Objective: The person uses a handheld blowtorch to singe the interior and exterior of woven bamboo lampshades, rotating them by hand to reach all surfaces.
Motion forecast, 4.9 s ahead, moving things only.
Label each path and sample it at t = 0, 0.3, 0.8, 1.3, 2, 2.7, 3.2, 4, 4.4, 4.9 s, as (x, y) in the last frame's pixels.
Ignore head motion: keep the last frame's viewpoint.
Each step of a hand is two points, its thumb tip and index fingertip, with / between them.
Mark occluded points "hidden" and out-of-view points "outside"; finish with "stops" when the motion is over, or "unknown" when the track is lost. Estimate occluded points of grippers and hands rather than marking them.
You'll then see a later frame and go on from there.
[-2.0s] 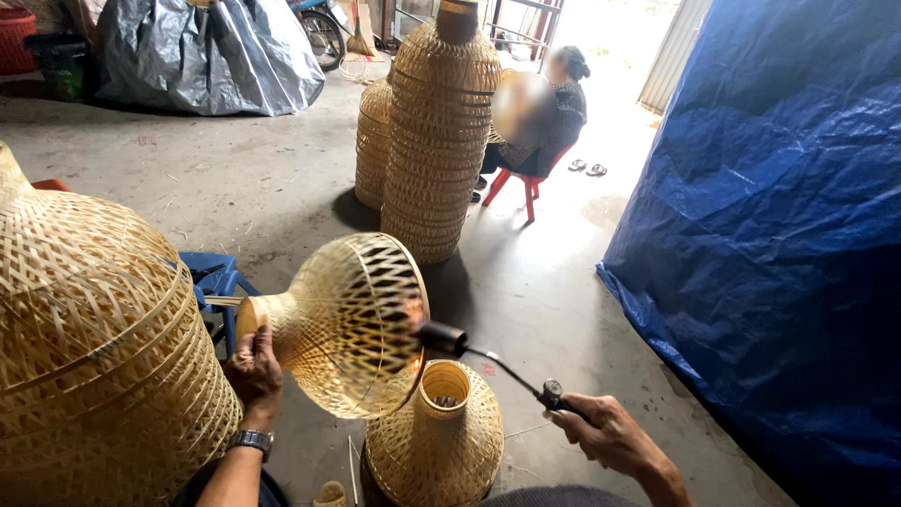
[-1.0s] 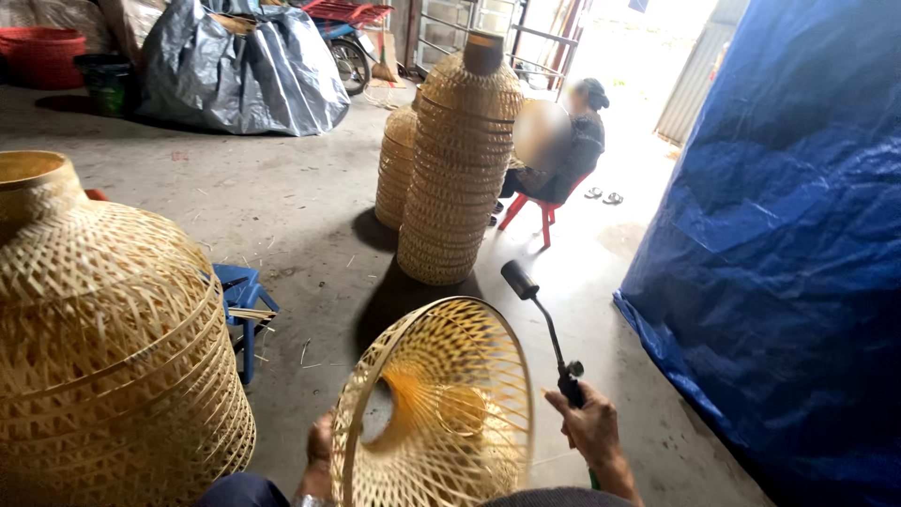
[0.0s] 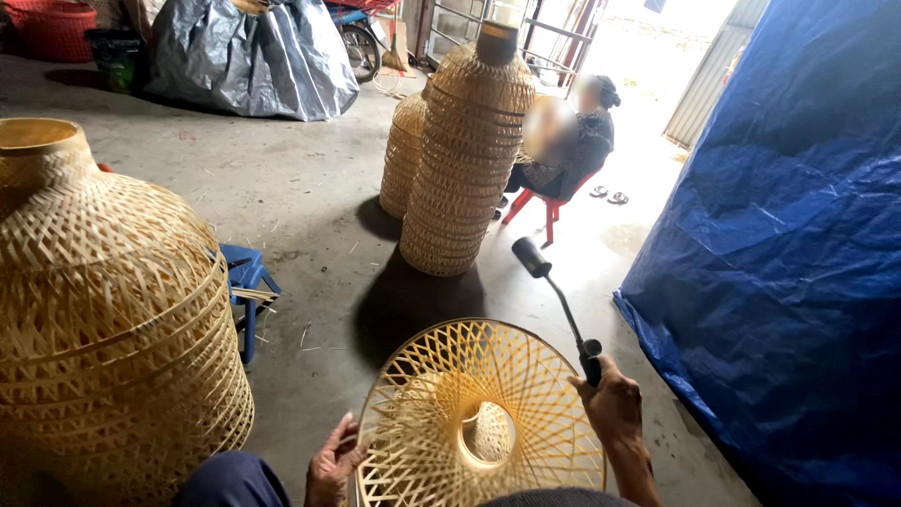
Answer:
handheld blowtorch: (570, 318) (585, 301) (502, 327) (496, 337) (455, 351) (516, 390) (490, 360) (481, 384) (475, 345) (475, 334)
woven bamboo lampshade: (483, 422) (474, 410) (445, 350) (435, 346) (431, 349) (399, 323) (410, 328) (406, 303) (415, 310) (429, 316)
left hand: (364, 449)/(354, 420) (358, 432)/(343, 390) (334, 344)/(328, 309) (326, 335)/(319, 305) (327, 336)/(321, 308) (309, 320)/(303, 293) (317, 322)/(314, 293) (305, 301)/(304, 275) (304, 308)/(304, 279) (316, 317)/(312, 288)
right hand: (571, 377)/(592, 363) (577, 363)/(600, 358) (533, 396)/(524, 392) (503, 396)/(499, 398) (478, 406)/(478, 401) (526, 443)/(523, 445) (501, 414)/(499, 404) (504, 433)/(505, 436) (498, 400)/(492, 393) (489, 392)/(489, 390)

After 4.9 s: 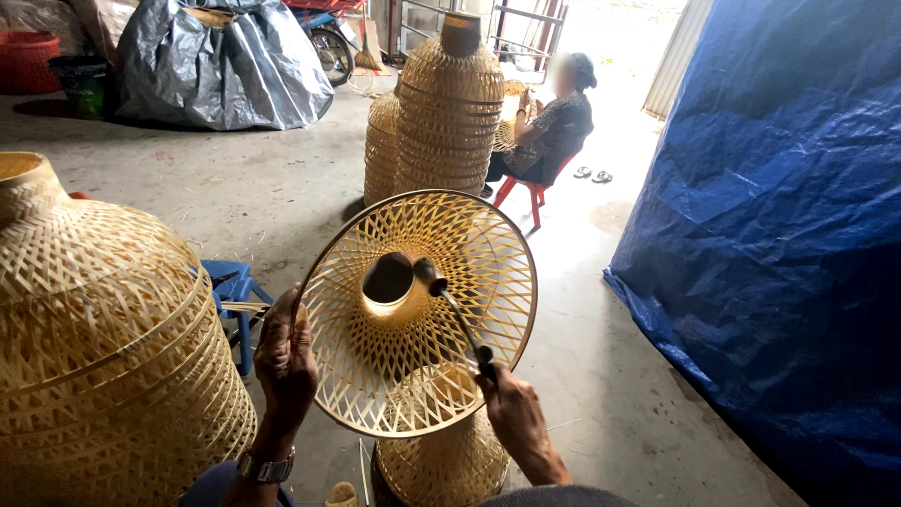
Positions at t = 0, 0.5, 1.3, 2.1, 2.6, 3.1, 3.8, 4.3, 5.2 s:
handheld blowtorch: (463, 324) (470, 316) (449, 350) (440, 380) (493, 373) (456, 395) (441, 322) (467, 397) (480, 370)
woven bamboo lampshade: (414, 310) (417, 318) (413, 317) (411, 316) (382, 293) (400, 314) (419, 326) (416, 321) (406, 333)
left hand: (303, 320)/(296, 292) (309, 323)/(305, 295) (311, 325)/(308, 300) (308, 323)/(306, 299) (277, 308)/(273, 281) (291, 318)/(287, 292) (313, 322)/(313, 297) (297, 304)/(300, 284) (302, 328)/(302, 303)
right hand: (482, 378)/(482, 377) (494, 369)/(486, 366) (475, 389)/(477, 389) (473, 420)/(473, 427) (521, 426)/(517, 422) (497, 435)/(492, 430) (485, 386)/(475, 384) (503, 445)/(495, 431) (505, 416)/(498, 410)

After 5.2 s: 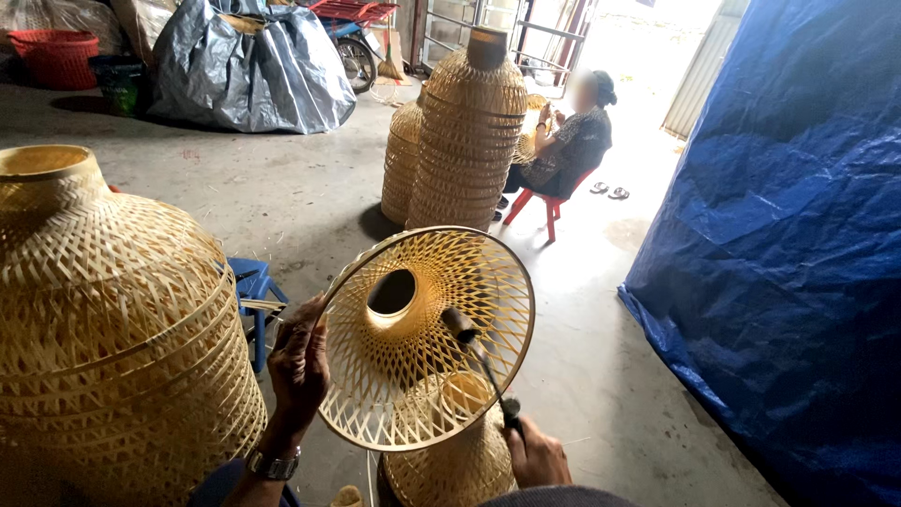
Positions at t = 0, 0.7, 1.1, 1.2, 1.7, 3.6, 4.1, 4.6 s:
handheld blowtorch: (490, 376) (421, 386) (458, 310) (432, 308) (414, 319) hidden hidden (531, 361)
woven bamboo lampshade: (421, 335) (422, 333) (424, 372) (426, 379) (433, 418) outside outside outside
left hand: (320, 326)/(320, 301) (320, 331)/(317, 306) (358, 379)/(365, 353) (368, 389)/(376, 361) (367, 420)/(355, 401) outside outside outside
right hand: (514, 423)/(507, 417) (466, 434)/(463, 421) (467, 399)/(464, 389) (448, 394)/(444, 383) (427, 394)/(429, 390) unknown

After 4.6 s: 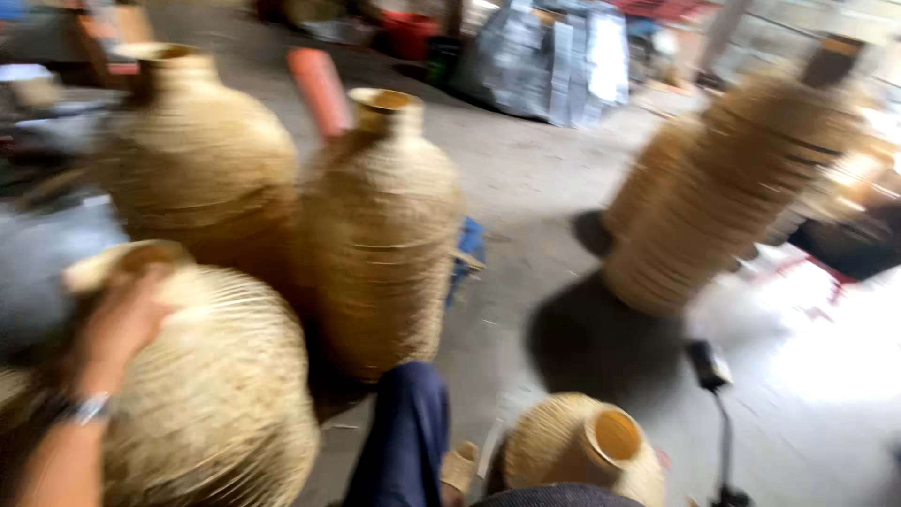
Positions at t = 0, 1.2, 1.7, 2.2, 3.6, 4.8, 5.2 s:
handheld blowtorch: (725, 430) (671, 470) (636, 472) (691, 506) (761, 468) (703, 451) (575, 435)
woven bamboo lampshade: (584, 453) (589, 435) (584, 433) (593, 436) (596, 445) (604, 321) (562, 296)
left hand: (180, 305)/(165, 276) (539, 414)/(539, 397) (531, 413)/(522, 402) (537, 416)/(537, 401) (577, 454)/(583, 457) (548, 319)/(538, 320) (487, 287)/(488, 301)
right hand: (669, 464)/(667, 478) (679, 506)/outside outside outside outside outside (587, 504)/(590, 490)

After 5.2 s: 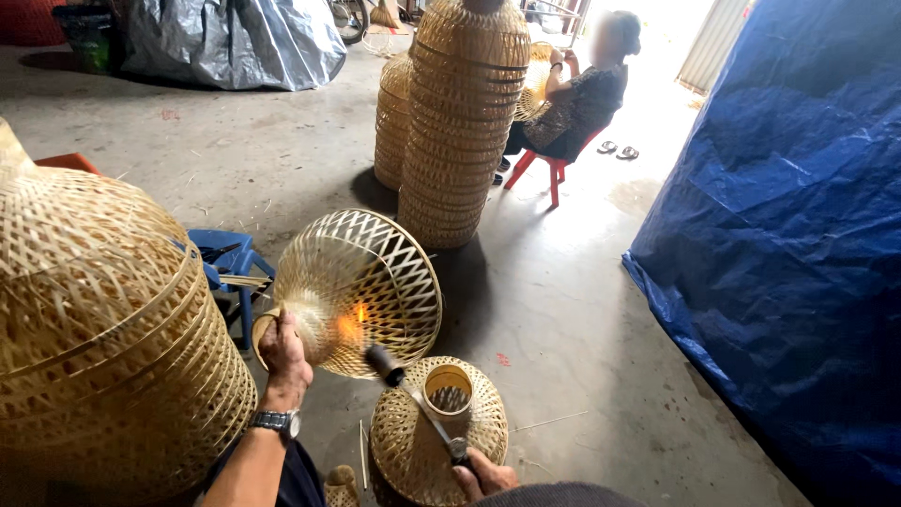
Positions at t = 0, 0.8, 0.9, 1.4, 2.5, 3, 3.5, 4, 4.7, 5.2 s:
handheld blowtorch: (427, 413) (467, 410) (478, 402) (466, 394) (447, 403) (466, 405) (477, 395) (429, 411) (437, 397) (466, 390)
woven bamboo lampshade: (352, 296) (348, 312) (340, 310) (343, 312) (346, 315) (352, 322) (348, 315) (351, 318) (352, 319) (347, 313)
left hand: (285, 310)/(294, 322) (280, 328)/(288, 325) (281, 328)/(289, 325) (279, 325)/(292, 334) (288, 320)/(298, 322) (285, 319)/(299, 326) (295, 322)/(303, 316) (297, 322)/(305, 318) (307, 321)/(314, 321) (300, 328)/(310, 323)
right hand: (457, 470)/(457, 454) (491, 459)/(488, 456) (492, 458)/(489, 454) (483, 447)/(482, 439) (482, 454)/(479, 446) (486, 453)/(489, 446) (492, 450)/(488, 449) (459, 465)/(454, 454) (465, 452)/(454, 450) (482, 444)/(476, 442)

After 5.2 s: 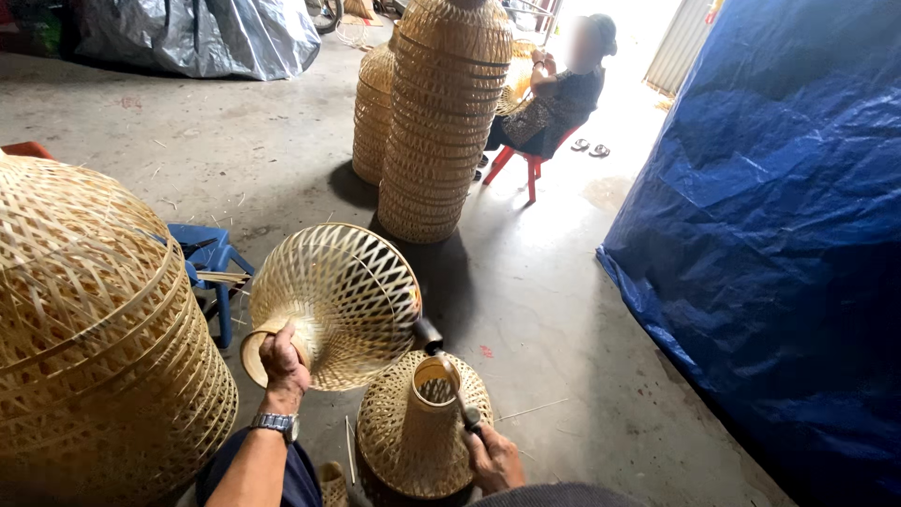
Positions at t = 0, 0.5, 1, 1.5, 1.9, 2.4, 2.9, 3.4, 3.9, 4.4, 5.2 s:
handheld blowtorch: (453, 383) (455, 384) (436, 389) (466, 388) (482, 385) (433, 408) (432, 402) (445, 384) (443, 388) (456, 386) (477, 366)
woven bamboo lampshade: (332, 308) (337, 312) (336, 304) (347, 312) (345, 306) (345, 295) (342, 299) (336, 304) (351, 303) (351, 299) (355, 272)
left hand: (284, 324)/(293, 320) (286, 318)/(295, 317) (284, 320)/(299, 341) (282, 323)/(285, 329) (282, 321)/(286, 325) (291, 318)/(294, 314) (282, 323)/(289, 321) (298, 321)/(309, 325) (314, 327)/(314, 320) (329, 337)/(331, 342) (337, 348)/(334, 351)
right hand: (470, 435)/(464, 433) (474, 438)/(468, 443) (467, 439)/(463, 444) (487, 437)/(481, 437) (497, 439)/(493, 434) (462, 461)/(457, 450) (461, 458)/(459, 447) (465, 447)/(456, 441) (470, 449)/(461, 443) (478, 439)/(472, 439) (503, 426)/(492, 430)

